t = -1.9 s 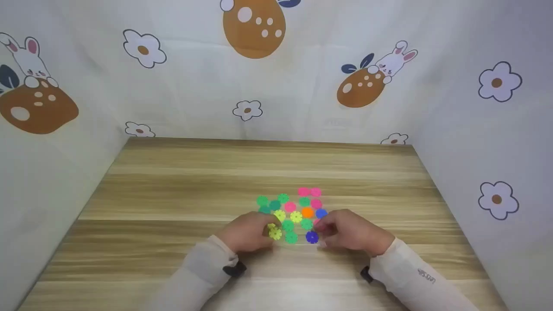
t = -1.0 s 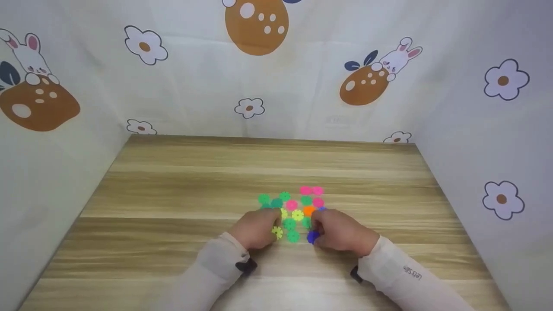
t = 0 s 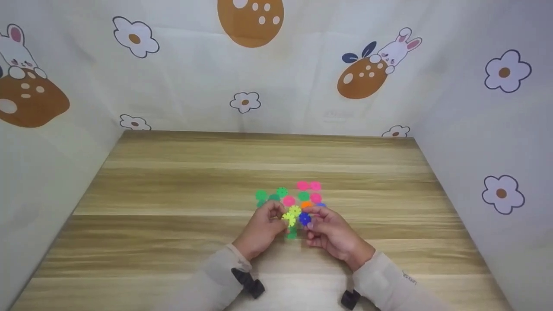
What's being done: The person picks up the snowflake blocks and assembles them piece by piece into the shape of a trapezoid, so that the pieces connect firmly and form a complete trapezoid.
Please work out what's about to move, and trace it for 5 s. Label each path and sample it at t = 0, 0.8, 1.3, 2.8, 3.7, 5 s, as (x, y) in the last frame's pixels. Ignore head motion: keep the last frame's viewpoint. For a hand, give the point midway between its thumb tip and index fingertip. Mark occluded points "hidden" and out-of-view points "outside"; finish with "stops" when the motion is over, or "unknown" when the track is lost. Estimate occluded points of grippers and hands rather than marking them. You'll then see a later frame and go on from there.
pink snowflake block: (317, 218) (317, 218) (317, 218) (317, 218) (324, 224) (306, 218)
right hand: (302, 221) (296, 222) (296, 223) (316, 218) (318, 228) (302, 220)

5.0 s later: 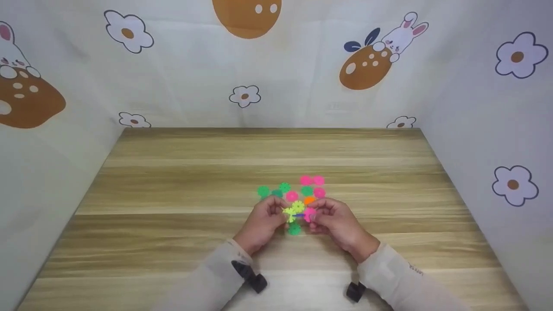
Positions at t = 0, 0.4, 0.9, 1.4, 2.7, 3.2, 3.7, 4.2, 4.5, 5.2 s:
pink snowflake block: (309, 214) (308, 216) (299, 209) stops
green snowflake block: (295, 230) (295, 230) (295, 230) (304, 232) (314, 210) stops
right hand: (306, 216) (305, 217) (300, 229) (302, 234) (313, 213) (313, 213) (311, 215) (310, 217) (310, 217) (315, 209)

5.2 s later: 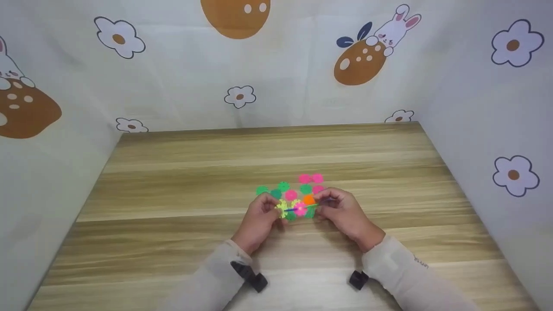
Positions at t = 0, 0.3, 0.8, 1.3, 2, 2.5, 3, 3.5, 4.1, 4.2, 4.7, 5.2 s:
yellow snowflake block: (282, 211) (281, 210) (281, 211) (281, 209) (282, 210) (282, 210) (281, 209) (282, 209) (281, 210) (280, 212) (276, 218) (275, 224)
pink snowflake block: (300, 208) (300, 210) (300, 210) (298, 206) (299, 207) (299, 207) (298, 207) (299, 207) (298, 207) (298, 207) (292, 212) (284, 217)
green snowflake block: (309, 206) (309, 208) (309, 209) (307, 203) (308, 204) (308, 205) (308, 205) (308, 205) (307, 204) (307, 204) (302, 207) (294, 213)
light blue snowflake block: (324, 201) (324, 201) (325, 206) (319, 201) (319, 201) (320, 202) (319, 202) (318, 203) (316, 202) (315, 201) (309, 203) (300, 207)
left hand: (277, 210) (276, 209) (277, 210) (275, 208) (275, 210) (276, 210) (275, 209) (276, 209) (275, 211) (275, 211) (292, 211) (293, 210)
right hand: (314, 207) (324, 201) (322, 209) (317, 201) (319, 200) (319, 200) (319, 201) (317, 202) (314, 201) (313, 202) (309, 202) (303, 207)

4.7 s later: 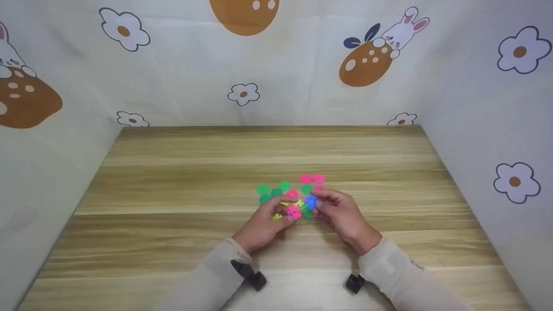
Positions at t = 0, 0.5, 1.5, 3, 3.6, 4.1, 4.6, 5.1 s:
yellow snowflake block: (276, 217) (275, 224) (272, 237) stops
pink snowflake block: (293, 212) (285, 217) (280, 212) (280, 213) (280, 213) hidden hidden hidden
green snowflake block: (303, 207) (295, 213) (289, 208) stops
light blue snowflake block: (310, 203) (301, 207) (294, 200) (295, 202) stops
green snowflake block: (308, 213) (309, 215) (311, 218) (307, 203) stops
right hand: (310, 202) (304, 207) (308, 221) (305, 204) (308, 203) (307, 207) stops

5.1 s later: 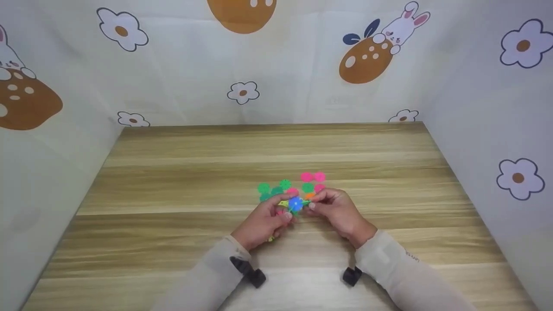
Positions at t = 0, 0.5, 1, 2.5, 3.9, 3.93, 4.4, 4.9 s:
green snowflake block: (295, 212) (295, 212) (295, 212) (308, 220) (311, 200) (311, 200) (310, 200) (309, 195)
right hand: (307, 207) (306, 208) (304, 202) (305, 221) (311, 199) (311, 199) (310, 198) (310, 206)

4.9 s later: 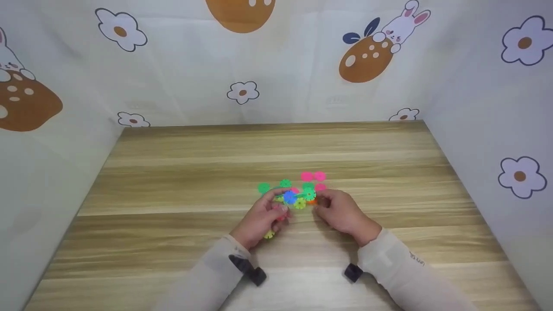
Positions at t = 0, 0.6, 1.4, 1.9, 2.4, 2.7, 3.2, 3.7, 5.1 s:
orange snowflake block: (312, 202) (316, 208) (320, 191) (318, 193) stops
pink snowflake block: (321, 187) (321, 187) hidden hidden hidden hidden (320, 192) (323, 201) (325, 192)
right hand: (310, 206) (313, 213) (319, 192) (317, 196) (317, 196) (315, 196) (317, 194) (320, 206) (321, 192)

